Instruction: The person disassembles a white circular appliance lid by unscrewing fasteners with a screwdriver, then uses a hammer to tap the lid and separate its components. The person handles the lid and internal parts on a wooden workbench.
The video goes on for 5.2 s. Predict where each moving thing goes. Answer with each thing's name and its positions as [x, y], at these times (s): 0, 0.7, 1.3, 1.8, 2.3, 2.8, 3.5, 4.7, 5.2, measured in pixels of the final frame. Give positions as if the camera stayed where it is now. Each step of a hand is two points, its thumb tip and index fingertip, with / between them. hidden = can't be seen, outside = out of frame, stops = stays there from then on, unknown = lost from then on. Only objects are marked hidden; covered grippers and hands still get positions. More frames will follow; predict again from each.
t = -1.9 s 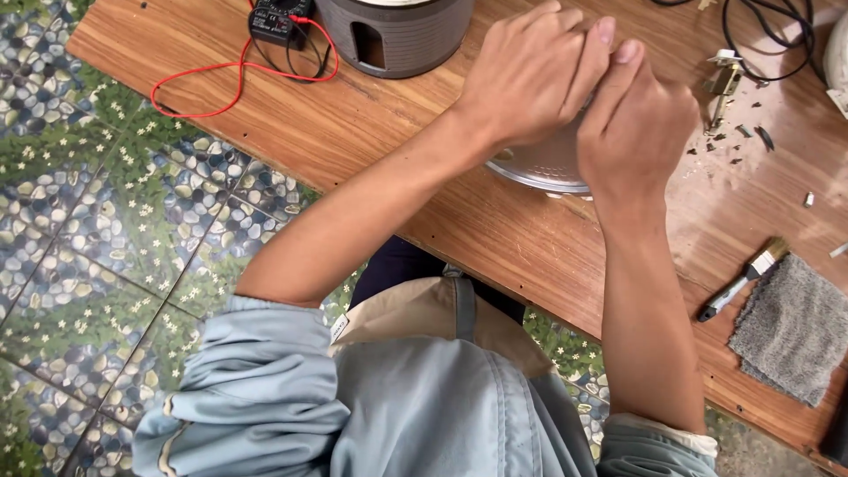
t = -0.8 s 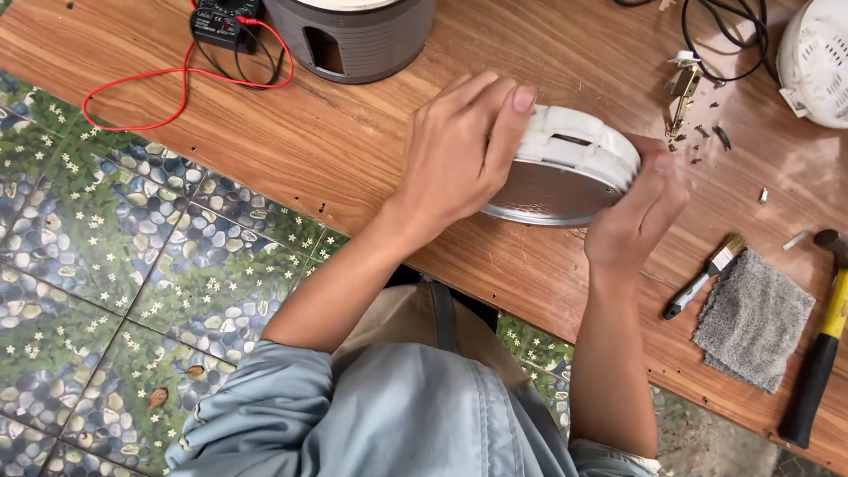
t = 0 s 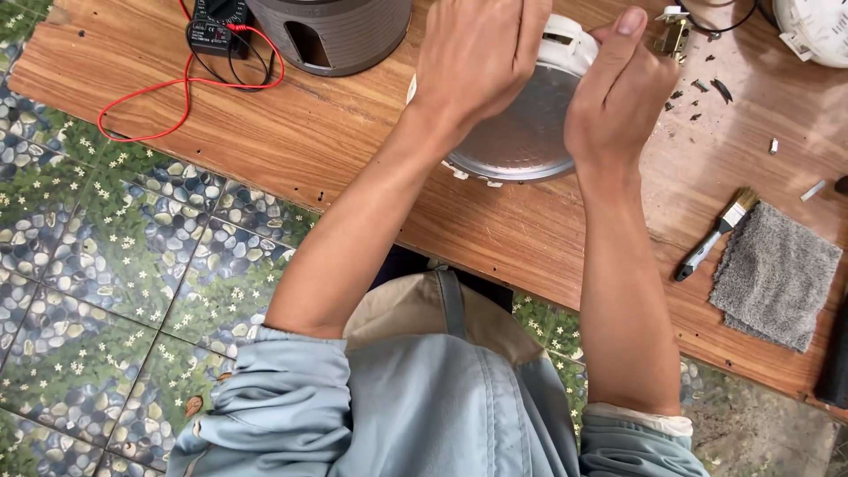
white round cooker lid with metal inner plate: [519, 103] [497, 124] [523, 161] [521, 155] [562, 177] [546, 167] [486, 177] [493, 118] [491, 122]
left hand: outside/[521, 19] [489, 34]/[509, 83] [512, 199]/[521, 127] [509, 219]/[480, 174] [552, 258]/[559, 190] [547, 206]/[537, 167] [473, 230]/[490, 189] [453, 163]/[412, 112] [455, 175]/[401, 111]
right hand: [631, 23]/[572, 57] [577, 52]/[537, 69] [531, 202]/[554, 138] [523, 177]/[612, 92] [592, 265]/[606, 204] [638, 216]/[623, 152] [527, 201]/[519, 179] [531, 185]/[524, 165] [519, 194]/[512, 180]

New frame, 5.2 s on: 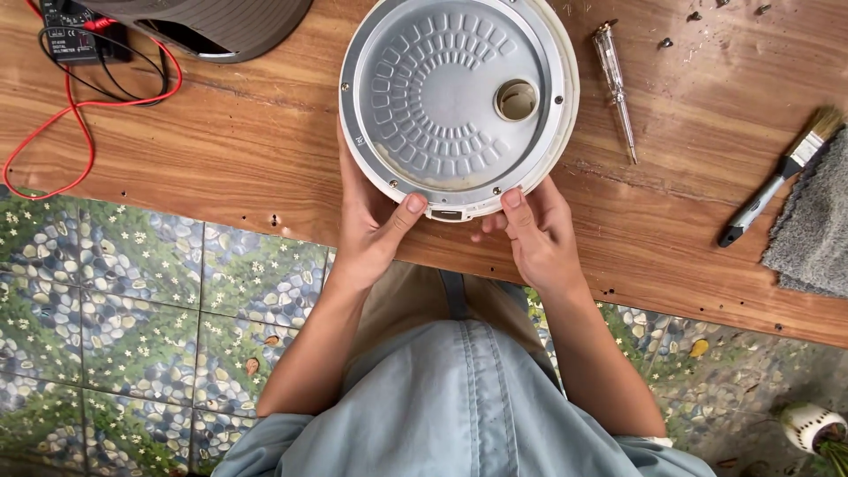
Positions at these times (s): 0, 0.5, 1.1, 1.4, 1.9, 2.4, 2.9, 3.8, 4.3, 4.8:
white round cooker lid with metal inner plate: [458, 102] [461, 98] [466, 110] [464, 108] [480, 118] [466, 108] [473, 101] [479, 100] [490, 129] [500, 112]
left hand: [419, 193]/[333, 112] [427, 200]/[334, 118] [426, 205]/[421, 171] [429, 201]/[427, 164] [445, 241]/[369, 179] [482, 225]/[494, 184] [497, 207]/[521, 165] [512, 205]/[534, 165] [506, 262]/[541, 178] [468, 180]/[504, 164]
right hand: [510, 192]/[499, 168] [517, 201]/[512, 164] [507, 206]/[528, 148] [503, 202]/[512, 159] [556, 189]/[552, 153] [501, 218]/[512, 173] [515, 204]/[522, 164] [525, 195]/[529, 165] outside unknown

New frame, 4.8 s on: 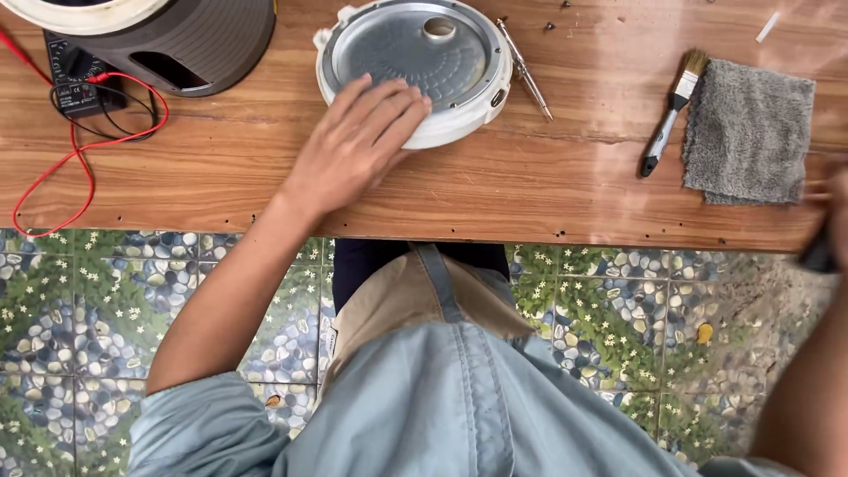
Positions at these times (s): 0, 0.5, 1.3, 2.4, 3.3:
white round cooker lid with metal inner plate: [415, 72] [406, 73] [388, 69] [375, 77] [354, 86]
claw hammer with yellow and black handle: [767, 136] [604, 182] [569, 197] [525, 221] [548, 223]
left hand: [408, 140]/[425, 107] [378, 126]/[418, 96] [377, 133]/[414, 120] [375, 147]/[414, 136] [373, 145]/[400, 125]

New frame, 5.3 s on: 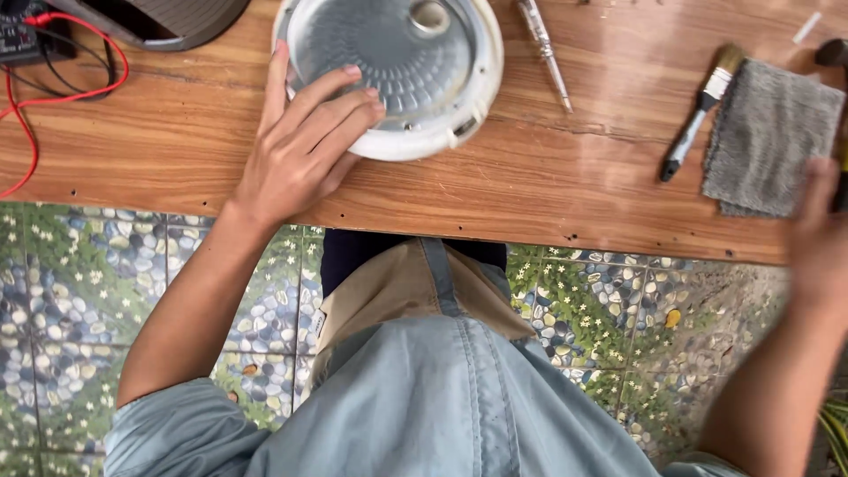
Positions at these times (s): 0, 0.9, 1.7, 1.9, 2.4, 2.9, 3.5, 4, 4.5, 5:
white round cooker lid with metal inner plate: [388, 60] [406, 141] [408, 158] [411, 156] [392, 161] [395, 164] [414, 101] [381, 127] [382, 168] [377, 139]
left hand: [368, 134]/[378, 107] [416, 247]/[379, 179] [382, 184]/[387, 196] [410, 229]/[390, 190] [337, 254]/[381, 186] [345, 216]/[391, 184] [362, 168]/[325, 82] [343, 222]/[328, 87] [371, 252]/[352, 175] [370, 238]/[333, 154]

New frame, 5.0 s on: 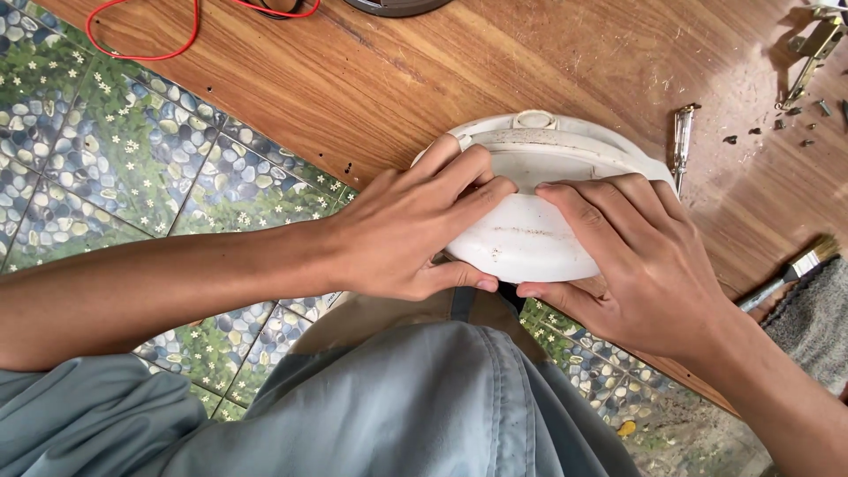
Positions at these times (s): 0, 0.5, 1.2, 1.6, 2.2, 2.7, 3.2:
white round cooker lid with metal inner plate: [550, 205] [556, 197] [604, 179] [587, 196] [589, 203] [599, 221] [634, 254]
left hand: [500, 283]/[501, 197] [518, 216]/[534, 162] [635, 110]/[559, 141] [702, 94]/[585, 142] [721, 119]/[585, 141] [703, 151]/[585, 166] [701, 288]/[676, 205]
right hand: [517, 289]/[546, 193] [568, 280]/[599, 172] [551, 214]/[620, 140] [580, 202]/[648, 153] [579, 185]/[651, 148] [572, 223]/[637, 183] [638, 270]/[696, 208]

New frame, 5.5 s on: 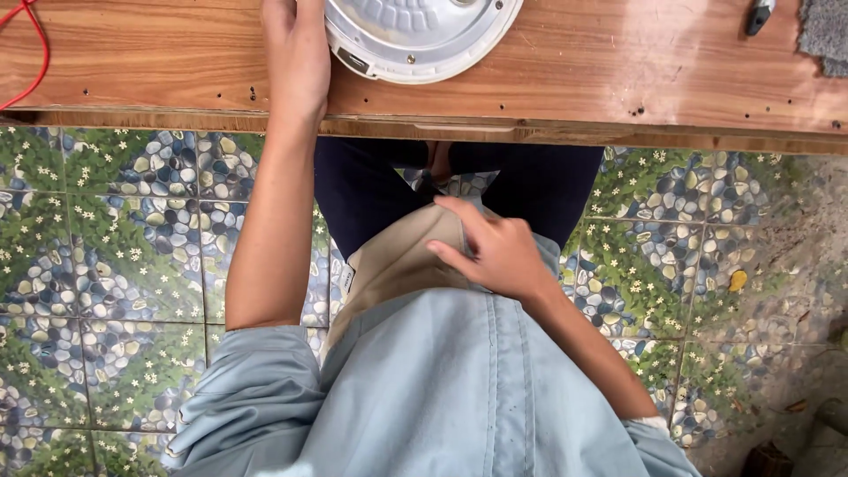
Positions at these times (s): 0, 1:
white round cooker lid with metal inner plate: [421, 20] outside
left hand: outside/[312, 7] outside
right hand: [436, 239]/[442, 196] outside

